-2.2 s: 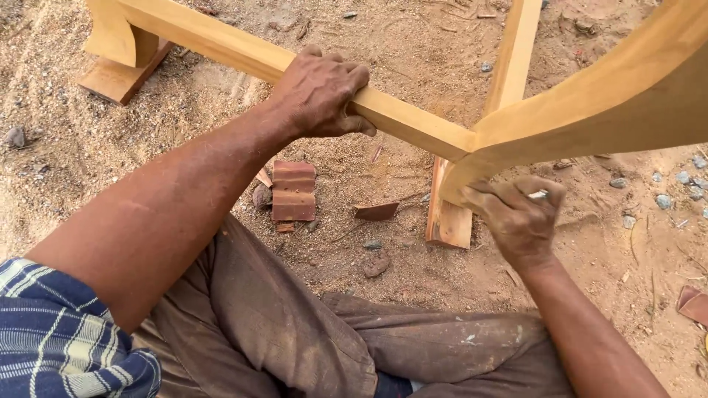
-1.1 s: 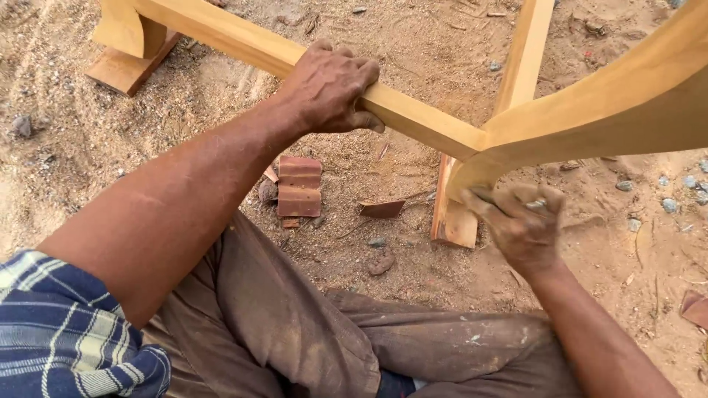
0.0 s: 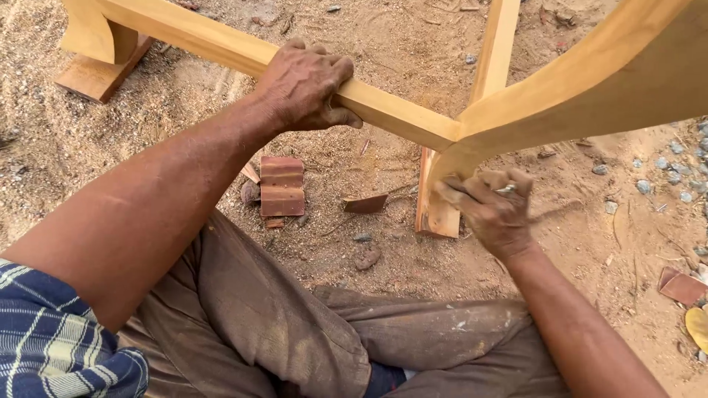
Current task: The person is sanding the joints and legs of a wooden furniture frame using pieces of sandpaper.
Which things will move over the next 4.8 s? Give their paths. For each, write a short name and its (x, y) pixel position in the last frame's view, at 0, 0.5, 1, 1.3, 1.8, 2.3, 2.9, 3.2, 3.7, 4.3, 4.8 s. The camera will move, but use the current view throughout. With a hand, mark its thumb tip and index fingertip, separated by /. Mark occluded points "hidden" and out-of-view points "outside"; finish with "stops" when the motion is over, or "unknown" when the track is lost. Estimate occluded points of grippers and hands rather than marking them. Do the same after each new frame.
folded reddish-brown sandpaper piece: (454, 184) (479, 185) (460, 172) (480, 179) (443, 164) (458, 177) (445, 161) (465, 167) (451, 160) (456, 168) (448, 164)
right hand: (450, 194)/(442, 190) (466, 193)/(465, 189) (453, 179)/(449, 176) (475, 179)/(468, 177) (436, 169)/(440, 171) (449, 176)/(447, 175) (439, 169)/(441, 172) (462, 170)/(462, 168) (445, 166)/(447, 167) (459, 172)/(457, 169) (440, 174)/(440, 175)

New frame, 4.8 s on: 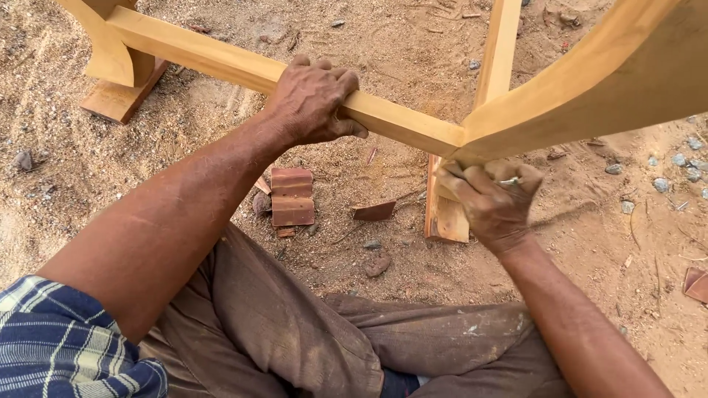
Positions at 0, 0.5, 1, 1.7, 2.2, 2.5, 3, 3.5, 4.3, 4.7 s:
folded reddish-brown sandpaper piece: (455, 170) (486, 182) (461, 168) (475, 172) (462, 162) (460, 157) (489, 166) (627, 160) (529, 145) (491, 156)
left hand: (363, 139)/(342, 96) (363, 141)/(341, 100) (363, 142)/(339, 100) (364, 138)/(341, 99) (364, 136)/(344, 99) (366, 139)/(346, 99) (364, 140)/(346, 91) (362, 138)/(346, 82) (495, 152)/(475, 53) (478, 168)/(482, 80)
right hand: (447, 180)/(448, 181) (475, 185)/(476, 186) (461, 171)/(462, 171) (483, 174)/(480, 176) (450, 171)/(453, 171) (457, 164)/(456, 161) (484, 175)/(475, 168) (634, 163)/(644, 155) (518, 147)/(530, 148) (490, 168)/(500, 160)

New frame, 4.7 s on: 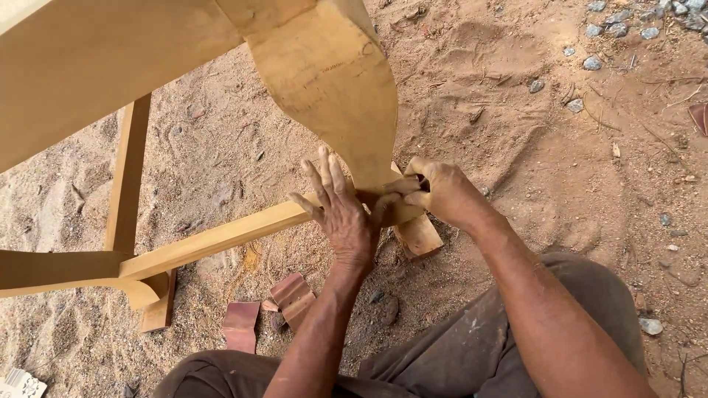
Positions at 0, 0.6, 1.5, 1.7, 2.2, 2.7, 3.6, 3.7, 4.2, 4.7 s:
folded reddish-brown sandpaper piece: (396, 188) (387, 190) (383, 181) (387, 188) (392, 183) (400, 184) (392, 186) (404, 188) (459, 166) (463, 149)
left hand: (398, 201)/(332, 160) (396, 192)/(316, 162) (393, 183)/(302, 149) (356, 192)/(320, 156) (401, 199)/(325, 159) (408, 203)/(330, 159) (400, 205)/(321, 164) (408, 210)/(332, 177) (410, 227)/(354, 203) (432, 225)/(394, 190)
right hand: (402, 197)/(406, 186) (410, 191)/(415, 187) (400, 188)/(409, 182) (400, 183)/(415, 181) (390, 193)/(411, 185) (398, 199)/(418, 188) (391, 197)/(410, 185) (403, 201)/(426, 191) (449, 182)/(464, 180) (452, 159)/(460, 140)

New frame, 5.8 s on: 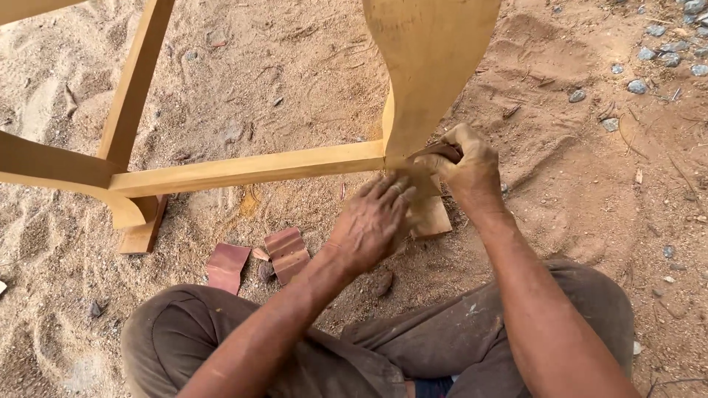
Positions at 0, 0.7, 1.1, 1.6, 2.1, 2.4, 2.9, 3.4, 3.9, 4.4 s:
folded reddish-brown sandpaper piece: (436, 153) (431, 167) (423, 157) (430, 151) (422, 157) (423, 169) (426, 156) (429, 169) (460, 194) (443, 169)
left hand: (415, 218)/(408, 184) (316, 178)/(297, 158) (317, 178)/(297, 156) (316, 177)/(297, 155) (317, 178)/(298, 158) (317, 178)/(297, 157) (317, 176)/(299, 160) (321, 178)/(302, 156) (320, 178)/(301, 155) (321, 179)/(301, 167)
right hand: (416, 158)/(440, 149) (415, 176)/(433, 166) (413, 166)/(419, 152) (416, 155)/(433, 144) (409, 172)/(419, 153) (413, 179)/(427, 163) (409, 168)/(424, 150) (418, 183)/(432, 171) (454, 215)/(461, 207) (421, 176)/(431, 167)

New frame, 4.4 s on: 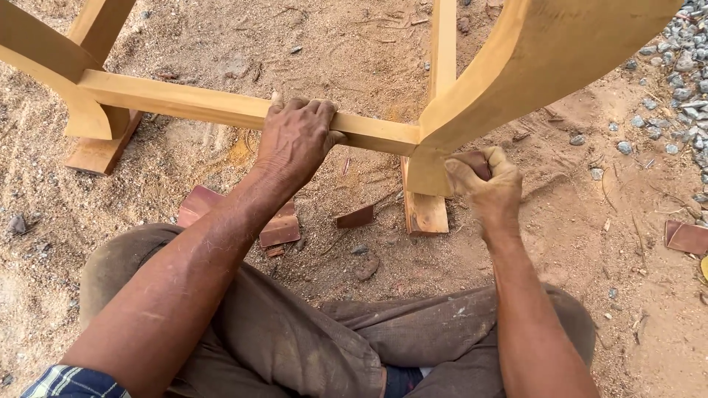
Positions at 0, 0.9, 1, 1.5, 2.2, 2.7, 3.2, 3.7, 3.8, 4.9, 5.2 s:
folded reddish-brown sandpaper piece: (469, 165) (460, 161) (460, 174) (453, 188) (450, 192) (449, 172) (453, 183) (450, 186) (451, 183) (431, 175) (504, 184)
right hand: (446, 166)/(457, 160) (445, 166)/(465, 176) (447, 167)/(463, 176) (442, 186)/(456, 194) (440, 187)/(455, 189) (438, 175)/(445, 171) (439, 188)/(453, 189) (439, 186)/(450, 186) (436, 187)/(450, 187) (419, 179)/(448, 178) (487, 185)/(508, 192)

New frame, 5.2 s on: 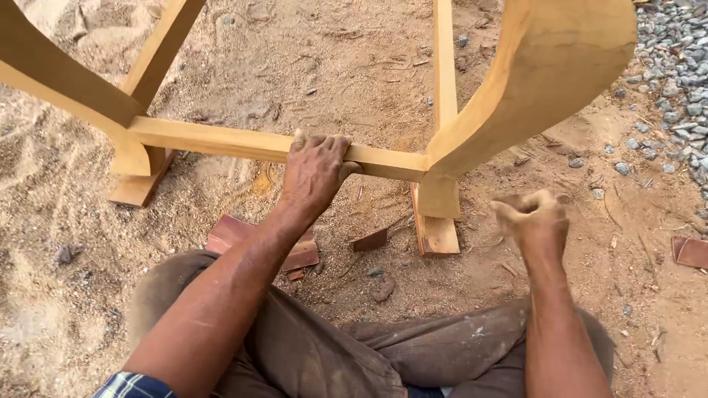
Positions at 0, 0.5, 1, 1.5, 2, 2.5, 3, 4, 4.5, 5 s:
folded reddish-brown sandpaper piece: (511, 206) (541, 185) (556, 182) (555, 177) (527, 177) (470, 198) (436, 183) (436, 184) (439, 187) (442, 184)
left hand: (359, 166)/(343, 145) (435, 260)/(449, 201) (477, 295)/(477, 238) (502, 263)/(464, 208) (446, 242)/(463, 194) (363, 198)/(404, 183) (433, 195)/(404, 140) (430, 184)/(393, 123) (435, 181)/(388, 110) (425, 185)/(402, 122)
right hand: (495, 207)/(515, 214) (541, 173)/(552, 181) (563, 168)/(568, 174) (570, 170)/(571, 174) (543, 176)/(548, 167) (478, 199)/(478, 188) (436, 189)/(447, 190) (434, 183)/(444, 190) (436, 182)/(447, 186) (432, 179)/(446, 182)

